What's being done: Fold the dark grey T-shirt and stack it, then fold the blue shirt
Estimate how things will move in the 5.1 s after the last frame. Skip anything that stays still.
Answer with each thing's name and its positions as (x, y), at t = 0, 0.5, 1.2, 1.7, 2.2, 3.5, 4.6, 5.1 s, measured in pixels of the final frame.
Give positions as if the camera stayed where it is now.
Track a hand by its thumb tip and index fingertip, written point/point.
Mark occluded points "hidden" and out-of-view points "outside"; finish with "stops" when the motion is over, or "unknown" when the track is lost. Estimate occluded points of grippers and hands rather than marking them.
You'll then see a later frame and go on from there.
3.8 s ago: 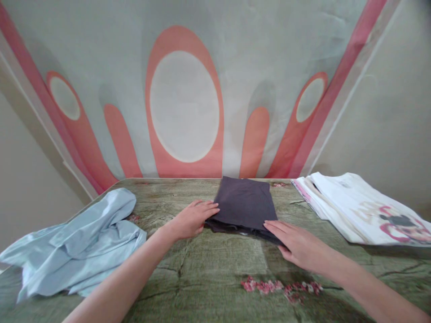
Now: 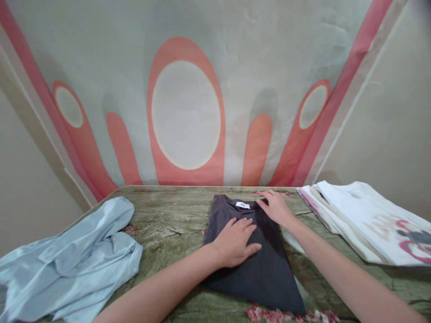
dark grey T-shirt: (249, 251) (248, 248) stops
right hand: (260, 200)/(259, 196) (244, 197)/(243, 199) (248, 196)/(244, 194) (251, 221)/(245, 207) (263, 216)/(261, 202) (279, 211)/(272, 203) (293, 274)/(288, 264) (298, 306)/(286, 275)

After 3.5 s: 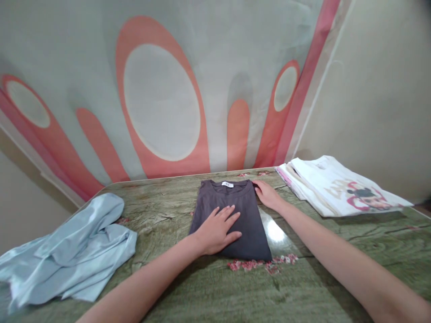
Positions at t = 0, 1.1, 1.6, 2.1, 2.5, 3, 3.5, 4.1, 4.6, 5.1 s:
dark grey T-shirt: (230, 218) (229, 221) (228, 219) (226, 220) (227, 219) (228, 220) (228, 222) (241, 222) stops
left hand: (242, 237)/(242, 217) (207, 248)/(209, 225) (192, 245)/(188, 230) (190, 256)/(187, 240) (189, 261)/(190, 246) (223, 280)/(228, 242) (231, 292)/(231, 246) (221, 254)/(228, 229) (199, 201)/(194, 211) (198, 200)/(193, 199)
right hand: (257, 189)/(251, 183) (263, 235)/(260, 228) (265, 256)/(258, 237) (265, 260)/(257, 226) (268, 258)/(257, 236) (270, 257)/(261, 242) (253, 250)/(245, 226) (269, 204)/(261, 197) (217, 240)/(212, 226) (219, 239)/(213, 221)

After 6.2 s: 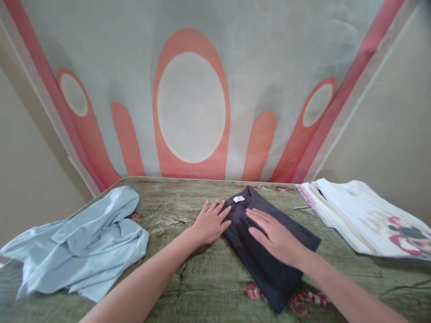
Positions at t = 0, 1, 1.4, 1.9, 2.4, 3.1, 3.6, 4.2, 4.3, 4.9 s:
dark grey T-shirt: (268, 240) (245, 246) (244, 246) (247, 244) (246, 243) (248, 244) (246, 243) (245, 241) (244, 241) (244, 244)
left hand: (229, 223)/(231, 208) (248, 226)/(245, 209) (252, 219)/(248, 202) (286, 250)/(281, 227) (285, 249)/(281, 225) (284, 245)/(280, 224) (265, 211)/(263, 194) (266, 197)/(263, 196) (265, 200)/(261, 197) (246, 199)/(242, 200)
right hand: (253, 233)/(245, 216) (265, 219)/(259, 209) (273, 197)/(268, 192) (268, 197)/(264, 194) (272, 197)/(269, 197) (268, 196)/(264, 191) (268, 198)/(264, 192) (268, 197)/(265, 194) (268, 197)/(264, 194) (266, 197)/(262, 192)

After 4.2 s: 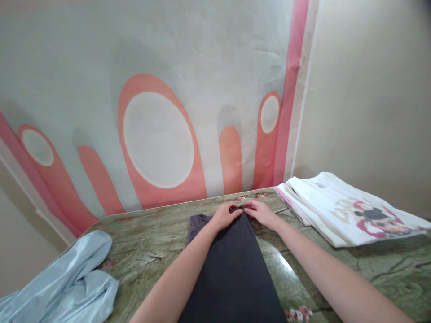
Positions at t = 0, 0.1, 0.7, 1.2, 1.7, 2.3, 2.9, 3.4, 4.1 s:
left hand: (242, 211)/(241, 210) (241, 215)/(239, 211) (224, 216)/(222, 219) (212, 220)/(210, 220) (215, 238)/(219, 225) (221, 264)/(224, 243) (226, 290)/(231, 260) outside/(225, 289) outside
right hand: (244, 210)/(242, 207) (244, 210)/(241, 207) (242, 211)/(238, 206) (223, 239)/(220, 222) (224, 239)/(220, 222) (228, 227)/(226, 212) (266, 291)/(257, 256) (271, 320)/(254, 278) (278, 304)/(246, 293)

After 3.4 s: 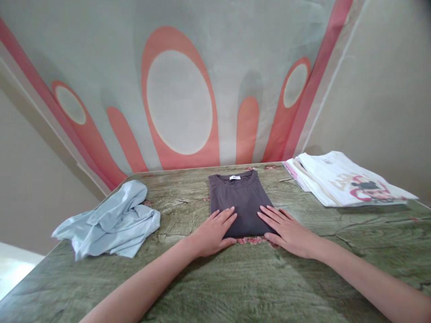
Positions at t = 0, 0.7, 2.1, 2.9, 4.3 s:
dark grey T-shirt: (242, 205) (239, 206) (251, 202) (248, 202) (251, 209)
left hand: (236, 242)/(238, 217) (217, 250)/(224, 242) (215, 212)/(219, 206) (244, 216)/(243, 200) (210, 188)/(213, 183)
right hand: (268, 235)/(258, 215) (273, 229)/(251, 222) (269, 233)/(252, 224) (250, 200)/(248, 189) (266, 206)/(258, 197)

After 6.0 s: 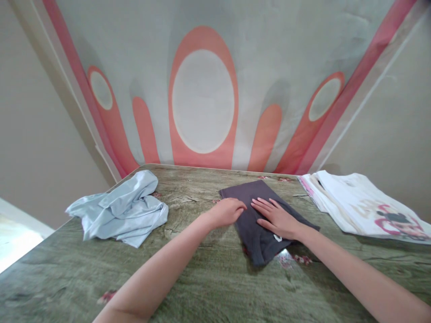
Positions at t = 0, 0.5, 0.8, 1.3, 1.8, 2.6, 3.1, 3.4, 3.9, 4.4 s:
dark grey T-shirt: (264, 218) (264, 218) (266, 219) (265, 217) (264, 218) (263, 215) (264, 217) (260, 213) stops
left hand: (243, 211)/(248, 211) (216, 197)/(219, 193) (216, 197)/(218, 195) (215, 196)/(216, 196) (216, 198)/(218, 191) (214, 194)/(218, 194) (238, 212)/(238, 196) (230, 203)/(228, 197) (241, 217)/(236, 218) (239, 213)/(237, 197)
right hand: (259, 222)/(251, 205) (262, 218)/(253, 207) (240, 215)/(235, 202) (230, 220)/(228, 207) (228, 223)/(227, 207) (239, 214)/(236, 200) (249, 205)/(254, 192) (248, 204)/(247, 190) (238, 210)/(237, 200) (276, 220)/(280, 204)

